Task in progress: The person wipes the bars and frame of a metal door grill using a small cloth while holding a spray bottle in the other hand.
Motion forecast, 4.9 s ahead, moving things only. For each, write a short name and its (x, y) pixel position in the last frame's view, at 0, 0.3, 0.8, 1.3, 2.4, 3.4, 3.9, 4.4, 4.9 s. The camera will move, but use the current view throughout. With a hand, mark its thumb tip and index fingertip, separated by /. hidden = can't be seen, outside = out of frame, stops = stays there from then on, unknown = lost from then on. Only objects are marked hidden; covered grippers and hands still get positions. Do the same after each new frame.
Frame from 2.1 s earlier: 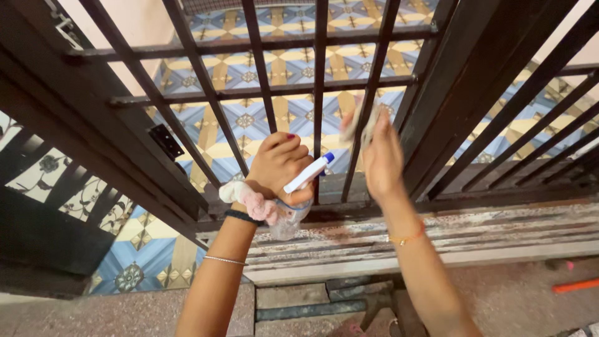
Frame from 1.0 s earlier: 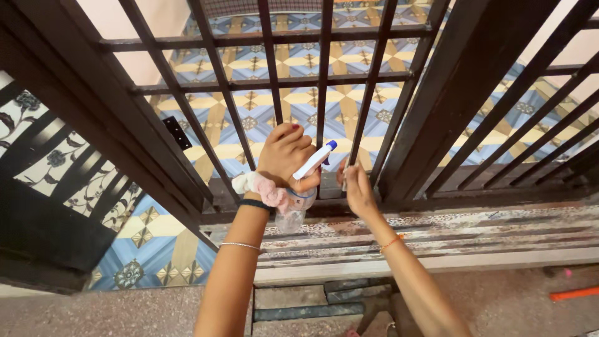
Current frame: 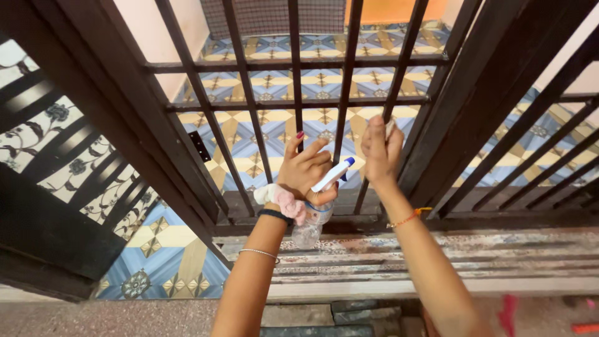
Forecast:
clear spray bottle with white and blue trigger: (317, 203) (317, 205) (319, 207) (321, 206) (322, 203) (317, 219) (315, 283) (309, 285) (301, 254)
small beige cloth: (386, 132) (360, 175) (385, 146) (374, 160) (360, 198) (363, 189) (361, 195) (368, 170) (378, 141)
left hand: (335, 183)/(326, 168) (335, 185)/(329, 171) (336, 189)/(325, 176) (339, 189)/(326, 172) (336, 184)/(324, 171) (329, 200)/(326, 183) (313, 260)/(319, 241) (318, 255)/(313, 248) (317, 237)/(317, 220)
right hand: (379, 120)/(373, 136) (369, 163)/(362, 173) (361, 131)/(372, 142) (384, 138)/(368, 153) (366, 181)/(358, 193) (367, 171)/(359, 171) (368, 175)/(360, 184) (369, 151)/(365, 161) (355, 128)/(367, 144)

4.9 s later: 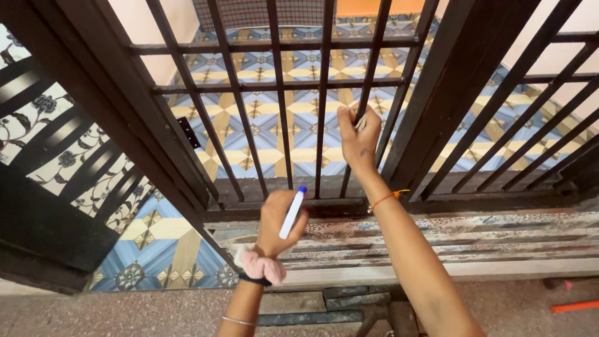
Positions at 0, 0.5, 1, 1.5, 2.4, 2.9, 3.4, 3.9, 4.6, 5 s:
clear spray bottle with white and blue trigger: (287, 227) (284, 168) (281, 173) (277, 174) (275, 173) (274, 175) (277, 176) (279, 171) stops
small beige cloth: (361, 120) (363, 122) (361, 147) (333, 135) (338, 137) (367, 166) (399, 124) (404, 115) (407, 106) (373, 175)
left hand: (303, 211)/(303, 195) (303, 146)/(309, 139) (300, 148)/(306, 142) (298, 151)/(302, 146) (300, 150)/(306, 142) (298, 151)/(306, 144) (299, 151)/(303, 147) (298, 149)/(305, 146) (298, 146)/(305, 139) (299, 140)/(304, 134)
right hand: (340, 108)/(351, 123) (346, 108)/(350, 120) (346, 129)/(359, 113) (313, 135)/(315, 116) (316, 129)/(316, 130) (370, 167)/(373, 142) (396, 125)/(411, 101) (394, 111)/(401, 97) (396, 94)/(395, 92) (367, 161)/(365, 158)

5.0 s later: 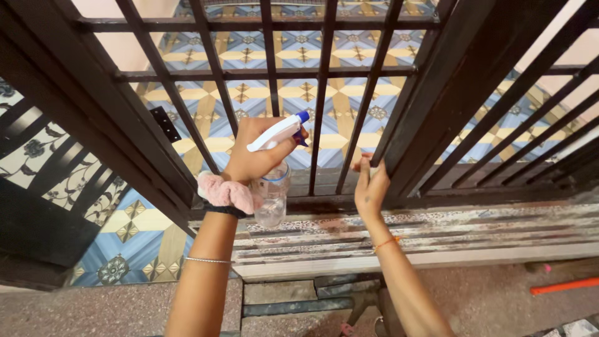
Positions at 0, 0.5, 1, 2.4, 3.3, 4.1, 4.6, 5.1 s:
clear spray bottle with white and blue trigger: (274, 172) (280, 171) (289, 164) (287, 173) (292, 171) (298, 169) (293, 167) (296, 172)
small beige cloth: (373, 171) (397, 137) (385, 144) (364, 174) (361, 174) (376, 192) stops
right hand: (367, 157)/(364, 153) (389, 119)/(381, 122) (379, 128)/(380, 122) (362, 161)/(360, 154) (359, 165)/(364, 160) (369, 198)/(371, 189) (367, 209)/(363, 183) (372, 207)/(364, 188)

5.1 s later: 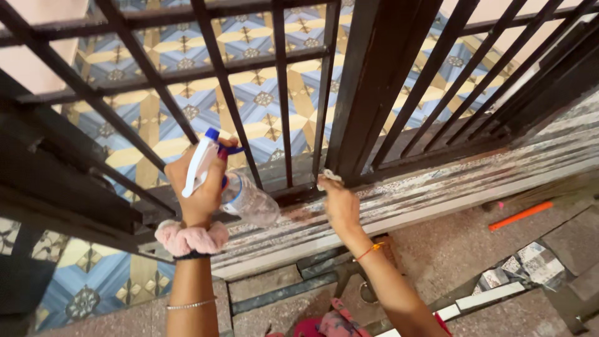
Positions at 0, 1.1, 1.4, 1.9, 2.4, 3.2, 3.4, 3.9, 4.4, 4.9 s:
clear spray bottle with white and blue trigger: (232, 187) (231, 193) (229, 192) (226, 197) (228, 201) (211, 282) (225, 276) (252, 210) (211, 179) (223, 184)
small beige cloth: (329, 179) (281, 181) (287, 186) (283, 200) (273, 200) (208, 236) (207, 236) (60, 237) (17, 189) (4, 170)
left hand: (221, 152)/(227, 140) (235, 161)/(235, 149) (237, 166)/(238, 152) (237, 166)/(238, 161) (243, 175)/(246, 168) (219, 262)/(210, 243) (225, 261)/(211, 241) (86, 239)/(30, 236) (71, 191)/(21, 172) (66, 170)/(14, 159)
right hand: (331, 196)/(320, 178) (285, 201)/(269, 177) (290, 206)/(275, 182) (287, 215)/(276, 202) (268, 206)/(266, 201) (245, 290)/(250, 231) (217, 295)/(230, 250) (245, 225)/(247, 186) (204, 201)/(203, 165) (216, 204)/(215, 171)

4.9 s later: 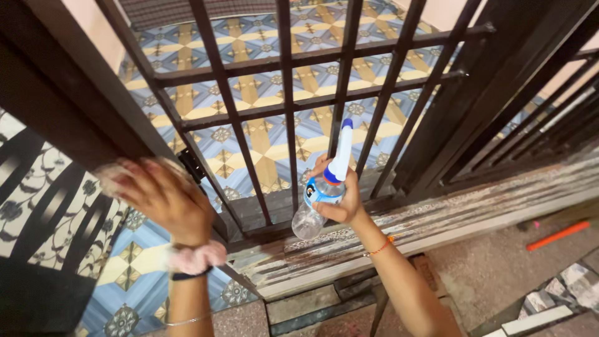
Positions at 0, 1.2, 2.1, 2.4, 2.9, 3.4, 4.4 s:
small beige cloth: (136, 176) (198, 166) (258, 198) (233, 142) (243, 171) (270, 215) (251, 179)
left hand: (178, 177)/(149, 165) (231, 178)/(218, 145) (259, 194)/(261, 191) (247, 144)/(239, 143) (251, 168)/(251, 168) (271, 213)/(266, 207) (259, 177)/(258, 173)

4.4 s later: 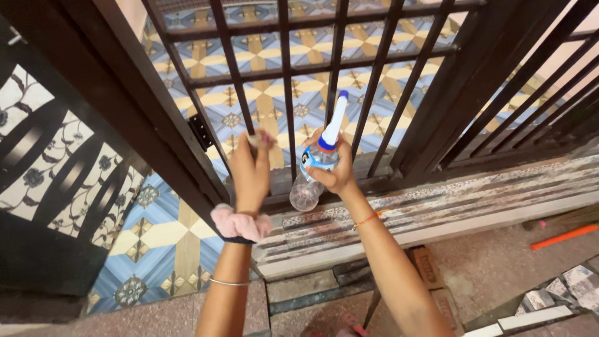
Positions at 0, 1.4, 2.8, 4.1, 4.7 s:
small beige cloth: (256, 141) (260, 166) (267, 197) (237, 197) (253, 216)
left hand: (265, 140)/(263, 136) (268, 168)/(269, 162) (267, 205)/(262, 182) (235, 212)/(234, 190) (252, 226)/(246, 206)

